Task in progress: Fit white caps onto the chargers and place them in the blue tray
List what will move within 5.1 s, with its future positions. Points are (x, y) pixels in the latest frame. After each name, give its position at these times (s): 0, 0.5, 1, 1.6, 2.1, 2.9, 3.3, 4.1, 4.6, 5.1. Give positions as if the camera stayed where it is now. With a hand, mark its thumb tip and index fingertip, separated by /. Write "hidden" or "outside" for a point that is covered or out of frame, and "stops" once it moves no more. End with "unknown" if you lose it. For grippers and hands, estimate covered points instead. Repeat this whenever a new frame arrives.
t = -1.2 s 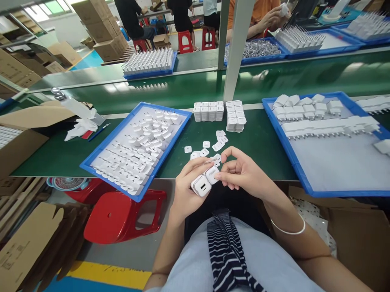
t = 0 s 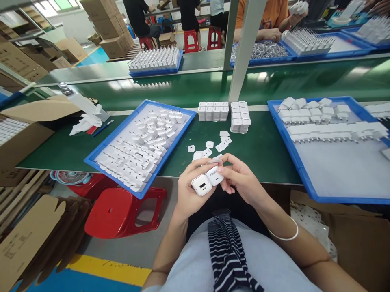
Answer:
white square charger cap: hidden (219, 164) (216, 183) (211, 181) (212, 179) (212, 180) (213, 179) (213, 178) (210, 175) (209, 174)
left hand: (220, 183)/(220, 166) (222, 197)/(220, 171) (218, 177)/(219, 162) (219, 177)/(224, 166) (221, 176)/(224, 164) (221, 175)/(225, 164) (222, 175)/(225, 164) (221, 174)/(223, 162) (217, 172)/(221, 160) (214, 174)/(219, 161)
right hand: (216, 167)/(219, 169) (225, 163)/(225, 167) (220, 176)/(217, 180) (213, 174)/(210, 180) (213, 174)/(214, 179) (214, 173)/(215, 178) (216, 174)/(217, 180) (215, 172)/(216, 176) (215, 169)/(213, 176) (214, 170)/(211, 177)

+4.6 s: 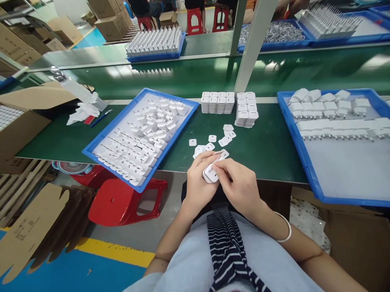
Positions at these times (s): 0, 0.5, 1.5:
left hand: (219, 169)/(224, 156) (216, 171)/(222, 157) (229, 175)/(225, 157)
right hand: (218, 167)/(215, 174) (217, 167)/(213, 175) (221, 170)/(229, 159)

